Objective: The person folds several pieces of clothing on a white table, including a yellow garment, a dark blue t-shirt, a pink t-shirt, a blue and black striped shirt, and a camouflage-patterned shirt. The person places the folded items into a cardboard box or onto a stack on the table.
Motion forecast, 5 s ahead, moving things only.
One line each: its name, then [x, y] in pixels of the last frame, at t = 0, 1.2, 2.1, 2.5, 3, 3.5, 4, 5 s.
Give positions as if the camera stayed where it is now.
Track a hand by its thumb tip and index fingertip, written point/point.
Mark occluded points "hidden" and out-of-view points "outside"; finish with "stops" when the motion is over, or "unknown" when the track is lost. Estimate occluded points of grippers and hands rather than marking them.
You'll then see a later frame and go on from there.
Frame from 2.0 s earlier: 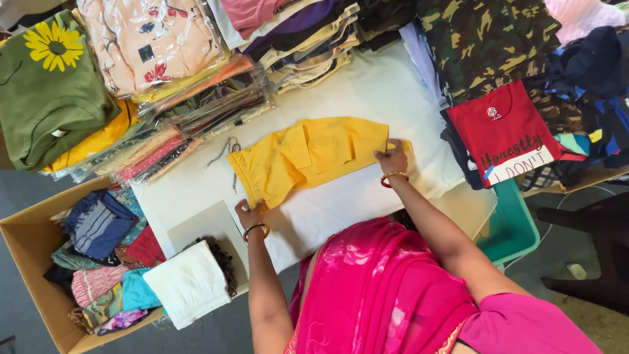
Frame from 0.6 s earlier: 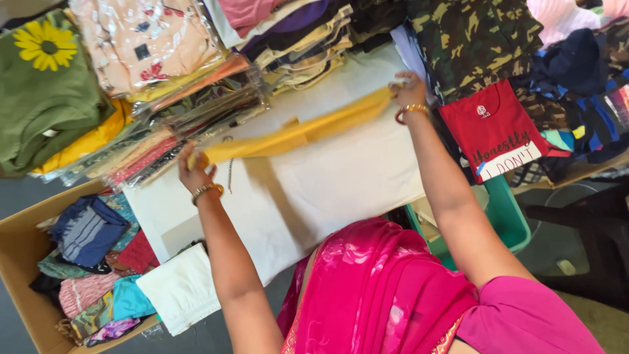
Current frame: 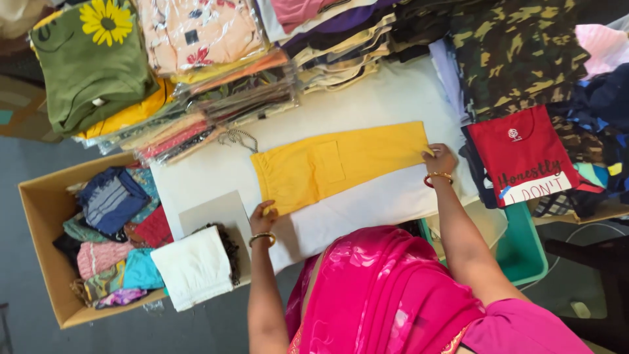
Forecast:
yellow cargo pants: [339, 164] [310, 177] [312, 186] [306, 180] [313, 179] stops
left hand: [274, 211]/[272, 198] [274, 181]/[270, 175] [239, 146]/[231, 142] [293, 201]/[294, 185] [307, 180]/[300, 171] [318, 180]/[304, 166] [300, 185]/[294, 176] [298, 185]/[297, 179]
right hand: [421, 152]/[430, 145] [326, 180]/[330, 173] [328, 195]/[334, 191] [327, 185]/[330, 184] [343, 192]/[339, 187] [347, 191]/[345, 169] [357, 170]/[365, 160] [356, 173]/[369, 145]

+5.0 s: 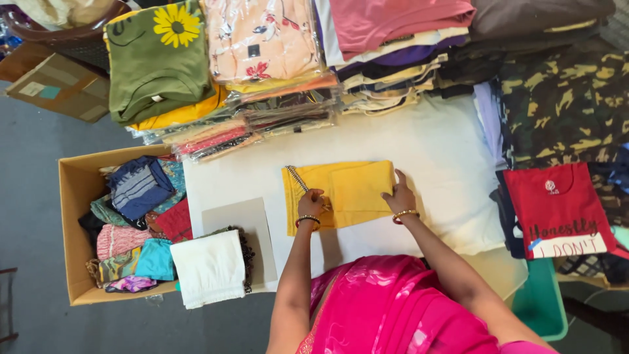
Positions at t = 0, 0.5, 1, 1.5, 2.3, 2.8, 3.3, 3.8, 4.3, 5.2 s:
yellow cargo pants: [339, 194] [316, 194] [317, 196] [324, 173] [339, 180] [346, 189] [347, 188] [343, 177] [344, 185] [348, 178]
left hand: [322, 197]/[322, 191] [297, 191]/[300, 192] [295, 193]/[275, 190] [327, 176]/[320, 162] [316, 195]/[301, 188] [321, 195]/[309, 186] [317, 179]/[313, 168] [327, 192]/[318, 180] [338, 214]/[343, 207] [361, 214]/[349, 172]
right hand: [382, 194]/[399, 169] [322, 238]/[311, 205] [351, 219]/[347, 195] [362, 188]/[364, 176] [361, 201]/[373, 177] [370, 186]/[377, 169] [363, 170]/[369, 148] [364, 192]/[360, 172] [367, 200]/[363, 200] [365, 210]/[352, 172]

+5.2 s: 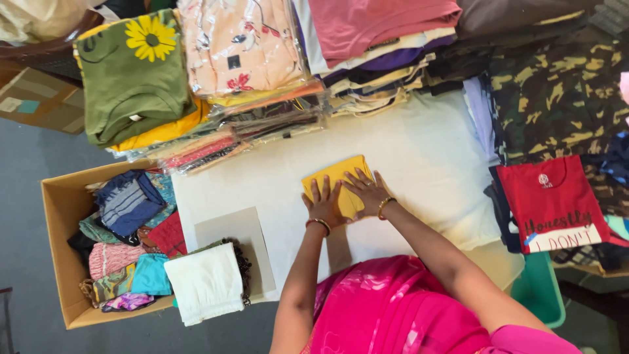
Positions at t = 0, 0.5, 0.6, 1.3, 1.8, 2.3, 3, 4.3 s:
yellow cargo pants: [338, 187] [340, 192] [342, 192] [344, 197] [334, 202] [322, 212] [204, 292] [231, 282]
left hand: [352, 224]/[338, 181] [334, 222]/[307, 196] [335, 223]/[308, 203] [315, 222]/[303, 218] [330, 219]/[331, 220] [315, 229]/[310, 225] [212, 317]/[202, 316] [249, 254]/[225, 245]
right hand: [356, 219]/[342, 180] [362, 214]/[372, 182] [363, 211]/[377, 182] [375, 211]/[385, 191] [346, 186]/[346, 171] [342, 205]/[344, 194] [204, 271]/[193, 262] [375, 200]/[375, 184]

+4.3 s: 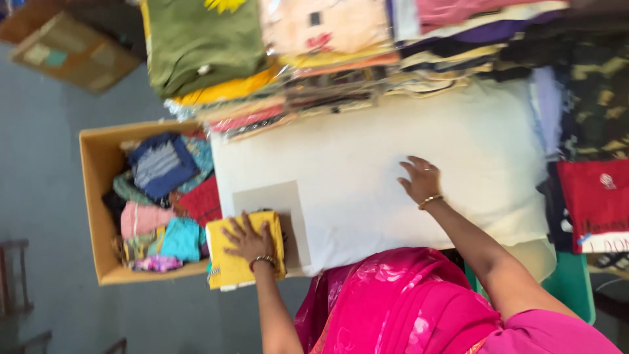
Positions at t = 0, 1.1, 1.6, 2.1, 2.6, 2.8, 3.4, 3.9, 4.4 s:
yellow cargo pants: [246, 249] [266, 272] stops
navy t-shirt with blue print: outside outside outside outside outside outside [495, 212] [482, 217] [466, 221]
right hand: [398, 181]/[400, 164] outside outside unknown

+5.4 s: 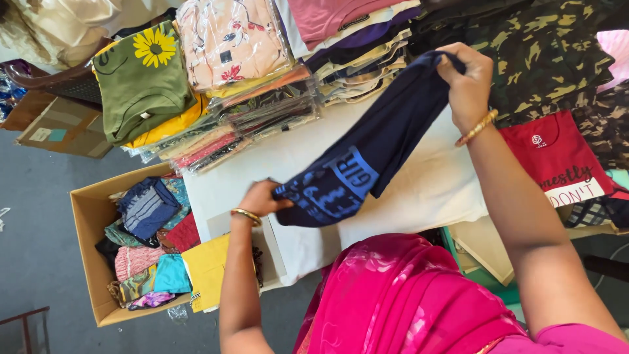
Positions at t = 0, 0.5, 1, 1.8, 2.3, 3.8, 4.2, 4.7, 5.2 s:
navy t-shirt with blue print: [364, 157] [341, 123] [343, 156] [349, 167] [350, 177] [353, 184] [351, 167] [357, 138] [355, 178]
left hand: [289, 203]/[285, 191] [234, 175]/[234, 172] [298, 242]/[292, 221] [287, 241]/[283, 239] [306, 258]/[307, 235] [242, 225]/[240, 217] [223, 171]/[223, 170] [253, 188]/[252, 188] [277, 235]/[274, 235]
right hand: [435, 62]/[431, 60] [476, 73]/[468, 70] [429, 184]/[429, 164] [460, 170]/[456, 166] [453, 185]/[451, 182] [479, 146]/[475, 139] [474, 98]/[474, 95] [469, 127]/[473, 127] [449, 184]/[459, 191]

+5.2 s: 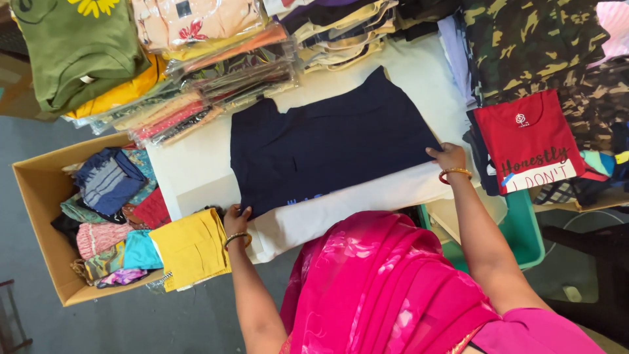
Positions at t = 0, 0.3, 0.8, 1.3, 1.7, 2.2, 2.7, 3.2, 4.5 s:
navy t-shirt with blue print: [331, 146] [322, 141] [331, 139] [331, 139] [336, 125] [327, 123] [329, 125] [334, 130] [333, 132]
left hand: [250, 207]/[246, 206] [255, 205]/[240, 195] [304, 197]/[289, 178] [248, 142]/[235, 135] [255, 110]/[242, 111] [244, 113]/[235, 105] [243, 133]/[239, 118] [246, 112]/[241, 109] [237, 144]/[233, 141]
right hand: [426, 148]/[436, 155] [414, 154]/[424, 138] [381, 166]/[383, 141] [411, 89]/[411, 73] [390, 64]/[374, 48] [390, 63]/[391, 57] [408, 76]/[406, 73] [418, 80]/[414, 74] [414, 83]/[419, 78]

